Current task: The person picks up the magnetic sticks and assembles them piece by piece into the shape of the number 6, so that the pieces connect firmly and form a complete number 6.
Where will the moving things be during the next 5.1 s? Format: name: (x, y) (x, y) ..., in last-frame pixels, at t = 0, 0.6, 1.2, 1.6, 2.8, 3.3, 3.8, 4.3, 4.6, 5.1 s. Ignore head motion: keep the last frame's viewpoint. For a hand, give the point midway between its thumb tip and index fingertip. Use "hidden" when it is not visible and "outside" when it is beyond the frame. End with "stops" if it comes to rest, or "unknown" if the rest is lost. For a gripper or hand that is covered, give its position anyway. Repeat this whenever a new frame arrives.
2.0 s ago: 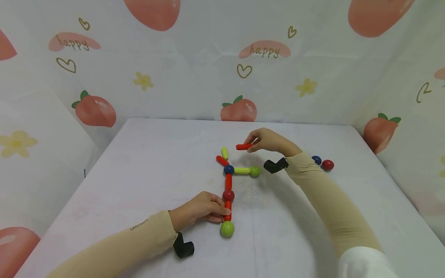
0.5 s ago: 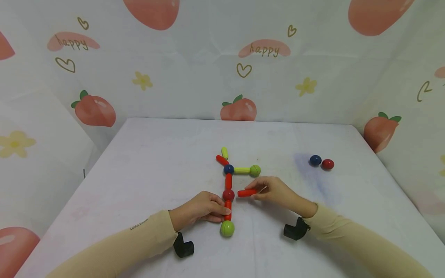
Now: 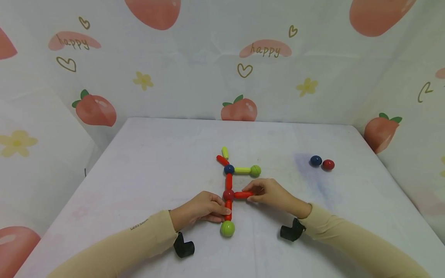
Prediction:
left hand: (227, 212) (227, 212) (227, 212) (227, 211) (227, 212) (222, 203) (228, 193) stops

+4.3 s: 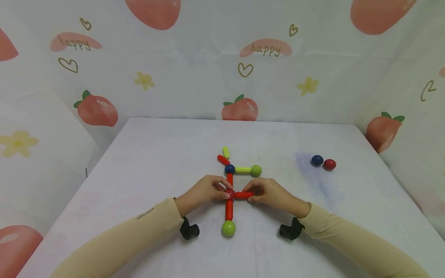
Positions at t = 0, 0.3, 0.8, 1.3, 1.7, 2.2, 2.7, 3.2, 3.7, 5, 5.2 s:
red magnetic ball: (330, 164) (330, 164) (330, 164) (330, 164) (330, 164) (330, 164) (330, 164) (330, 164) (333, 157) (291, 158) (282, 168)
right hand: (244, 199) (244, 199) (246, 198) (274, 171) (300, 155) (325, 151) (326, 161) (326, 164) (330, 155) (287, 159) (277, 170)

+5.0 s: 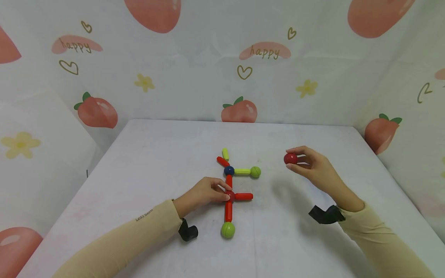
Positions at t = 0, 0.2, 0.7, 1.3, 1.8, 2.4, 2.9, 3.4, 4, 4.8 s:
red magnetic ball: (290, 159) (281, 168) (265, 189) (259, 195) stops
right hand: (286, 160) (276, 171) (261, 192) (255, 199) (255, 199) (255, 200) (255, 199) (254, 199) (254, 183) (226, 141)

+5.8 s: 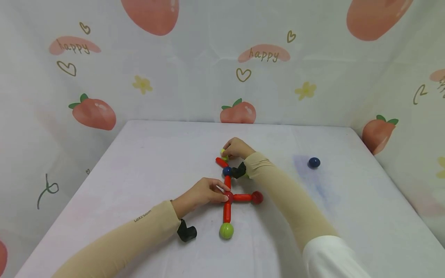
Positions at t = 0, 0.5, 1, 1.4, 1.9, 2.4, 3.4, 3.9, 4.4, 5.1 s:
yellow-green magnetic stick: (225, 154) (225, 152) (238, 149) (243, 159) (247, 189) (245, 222) (241, 234) stops
right hand: (221, 154) (221, 151) (234, 146) (240, 157) (243, 191) (240, 223) (235, 238) (235, 238) (235, 238) (237, 204)

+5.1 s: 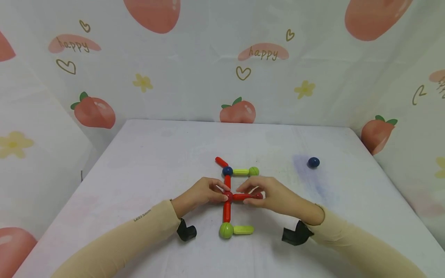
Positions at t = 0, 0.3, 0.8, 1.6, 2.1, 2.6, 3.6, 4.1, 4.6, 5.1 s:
red magnetic stick: (221, 162) (221, 162) (221, 162) (221, 162) (221, 161) (223, 157) (248, 146) (258, 170) (267, 199) (264, 215)
right hand: (239, 199) (235, 164) (223, 134) (216, 156) (215, 162) (217, 156) (242, 143) (253, 167) (263, 197) (260, 212)

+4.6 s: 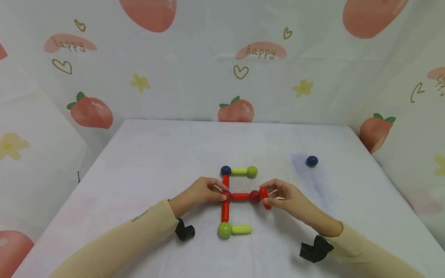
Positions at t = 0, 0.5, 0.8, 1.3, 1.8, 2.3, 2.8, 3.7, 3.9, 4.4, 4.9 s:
red magnetic stick: (265, 198) (262, 215) (261, 216) (260, 215) (259, 213) stops
left hand: (224, 196) (225, 197) (225, 196) (225, 196) (224, 196) (225, 197) (225, 196) (222, 195) (226, 199) (234, 228) (237, 234)
right hand: (261, 197) (258, 211) (258, 214) (257, 214) (256, 212) stops

